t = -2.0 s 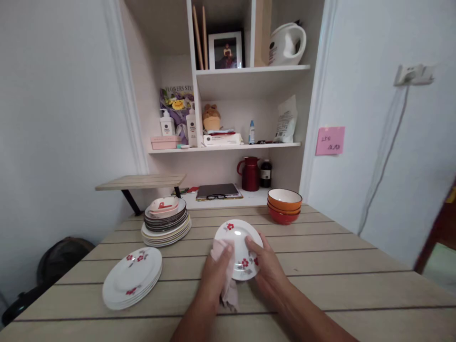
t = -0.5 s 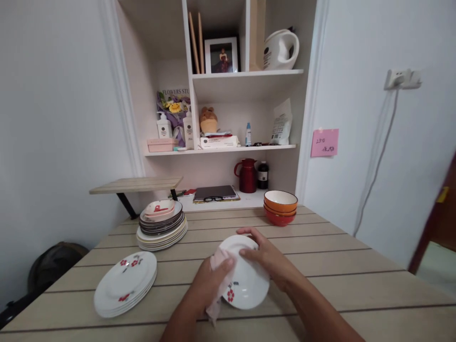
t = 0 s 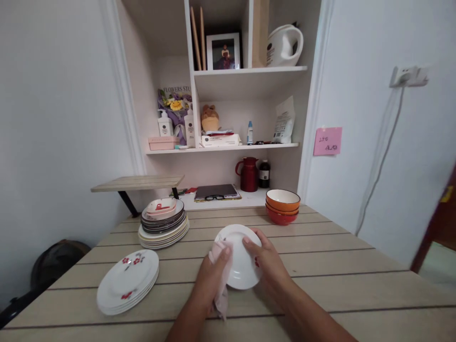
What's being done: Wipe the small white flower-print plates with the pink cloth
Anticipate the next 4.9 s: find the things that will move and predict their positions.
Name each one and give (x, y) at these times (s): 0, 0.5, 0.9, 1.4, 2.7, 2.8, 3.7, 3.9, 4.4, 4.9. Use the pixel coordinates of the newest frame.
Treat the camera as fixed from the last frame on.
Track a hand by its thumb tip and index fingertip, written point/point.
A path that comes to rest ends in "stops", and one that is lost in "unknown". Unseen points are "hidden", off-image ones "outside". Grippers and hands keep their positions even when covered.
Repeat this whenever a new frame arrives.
small white flower-print plate: (239, 256) (249, 284) (238, 259) (239, 262) (240, 257) (242, 261) (237, 252) (246, 266) (236, 255) (249, 275)
left hand: (232, 248)/(233, 247) (239, 266)/(243, 268) (232, 248)/(233, 248) (232, 251)/(235, 254) (234, 251)/(234, 251) (236, 256)/(238, 258) (233, 248)/(233, 247) (238, 257)/(241, 259) (229, 245)/(229, 248) (239, 262)/(239, 269)
right hand: (243, 238)/(245, 234) (245, 256)/(242, 247) (242, 239)/(244, 235) (242, 247)/(239, 233) (246, 246)/(244, 234) (249, 250)/(245, 237) (244, 238)/(245, 231) (248, 247)/(243, 236) (243, 240)/(244, 233) (248, 251)/(243, 239)

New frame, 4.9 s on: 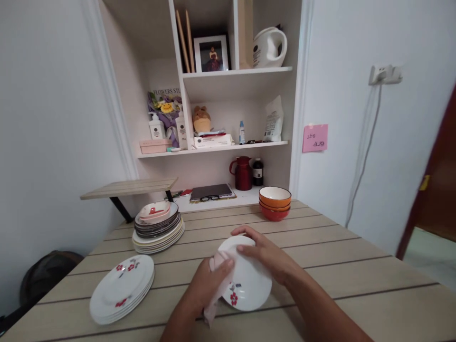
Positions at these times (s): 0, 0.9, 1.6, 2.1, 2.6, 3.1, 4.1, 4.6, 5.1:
small white flower-print plate: (244, 273) (232, 250) (235, 262) (234, 257) (235, 259) (230, 250) (231, 250) (236, 256) (230, 244)
left hand: (234, 260)/(235, 267) (225, 246)/(226, 245) (225, 248)/(226, 249) (228, 250)/(230, 252) (227, 248)/(228, 251) (225, 246)/(226, 245) (226, 247)/(227, 243) (231, 255)/(232, 257) (232, 251)/(230, 246)
right hand: (242, 249)/(237, 237) (238, 238)/(237, 228) (236, 242)/(237, 235) (238, 240)/(237, 232) (236, 240)/(238, 235) (237, 237)/(238, 230) (240, 235)/(245, 226) (239, 242)/(236, 231) (239, 236)/(238, 225)

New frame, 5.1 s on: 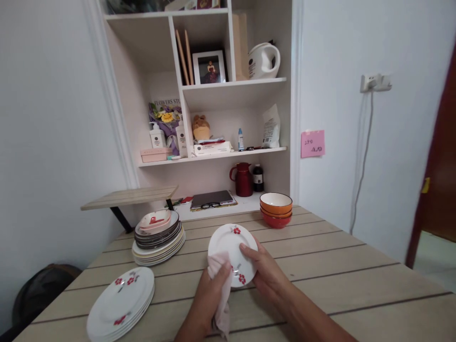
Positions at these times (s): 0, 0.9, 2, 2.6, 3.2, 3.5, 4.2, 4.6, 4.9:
small white flower-print plate: (232, 255) (234, 258) (233, 258) (241, 275) (235, 261) (226, 266) (231, 273) (231, 263) (230, 266)
pink cloth: (223, 293) (223, 293) (223, 293) (218, 295) (224, 288) (210, 282) (213, 291) (220, 292) (215, 290)
left hand: (234, 262)/(232, 256) (232, 260)/(230, 254) (231, 260)/(230, 255) (235, 268)/(235, 266) (225, 256)/(229, 251) (220, 256)/(218, 250) (224, 259)/(223, 254) stops
right hand: (241, 246)/(239, 234) (242, 245)/(245, 238) (240, 244)/(240, 236) (240, 253)/(240, 245) (241, 246)/(244, 237) (236, 260)/(234, 240) (234, 254)/(234, 247) (238, 248)/(240, 237) (239, 259)/(234, 243)

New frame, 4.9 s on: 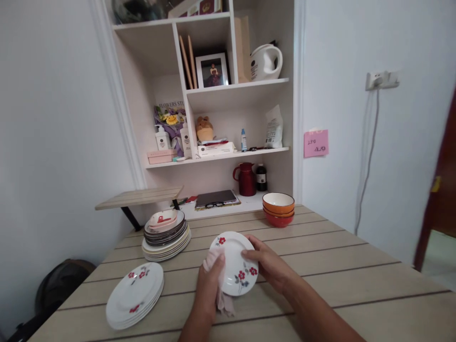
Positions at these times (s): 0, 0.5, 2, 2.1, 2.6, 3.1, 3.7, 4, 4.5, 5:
small white flower-print plate: (234, 263) (238, 269) (235, 259) (240, 264) (246, 281) (236, 261) (246, 279) (237, 263) (248, 278) (238, 265)
pink cloth: (219, 284) (221, 281) (224, 287) (223, 288) (221, 294) (223, 289) (223, 292) (223, 288) (225, 293) (222, 290)
left hand: (228, 256)/(226, 251) (231, 258)/(230, 253) (231, 259)/(228, 253) (233, 261)/(231, 253) (236, 268)/(238, 264) (232, 258)/(230, 255) (237, 268)/(238, 265) (230, 257)/(229, 252) (240, 270)/(242, 267) (232, 257)/(233, 254)
right hand: (242, 256)/(237, 242) (239, 252)/(238, 243) (242, 248)/(240, 237) (244, 248)/(241, 239) (243, 257)/(240, 250) (243, 246)/(243, 239) (244, 261)/(240, 250) (242, 249)/(243, 239) (247, 253)/(243, 240) (242, 247)/(243, 240)

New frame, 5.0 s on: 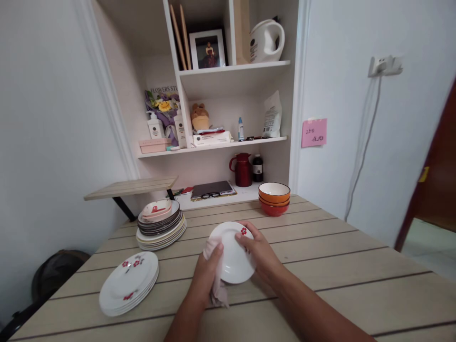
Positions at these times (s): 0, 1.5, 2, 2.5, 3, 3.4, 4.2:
small white flower-print plate: (232, 252) (227, 248) (238, 263) (229, 255) (234, 265) (234, 268) (230, 249)
pink cloth: (217, 276) (216, 268) (217, 277) (215, 271) (213, 275) (212, 263) (218, 273)
right hand: (236, 235)/(238, 228) (235, 235)/(235, 229) (235, 240)/(235, 234) (235, 237)/(235, 232) (238, 251)/(233, 241) (231, 248)/(231, 238) (235, 234)/(234, 227)

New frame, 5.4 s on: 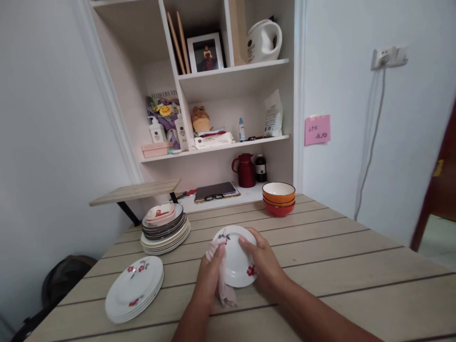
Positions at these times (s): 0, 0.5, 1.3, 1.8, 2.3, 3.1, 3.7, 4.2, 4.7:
small white flower-print plate: (235, 256) (237, 247) (241, 261) (239, 248) (245, 261) (238, 252) (243, 263) (236, 251) (244, 265)
left hand: (227, 246)/(227, 241) (229, 246)/(228, 239) (232, 250)/(234, 246) (229, 248)/(233, 253) (234, 252)/(236, 250) (229, 246)/(230, 241) (226, 245)/(231, 242) (230, 246)/(229, 241) (236, 257)/(237, 254)
right hand: (240, 239)/(238, 235) (244, 235)/(245, 228) (240, 240)/(241, 236) (244, 236)/(246, 228) (244, 240)/(243, 235) (242, 237)/(244, 231) (240, 239)/(241, 235) (243, 234)/(245, 226) (243, 248)/(240, 239)

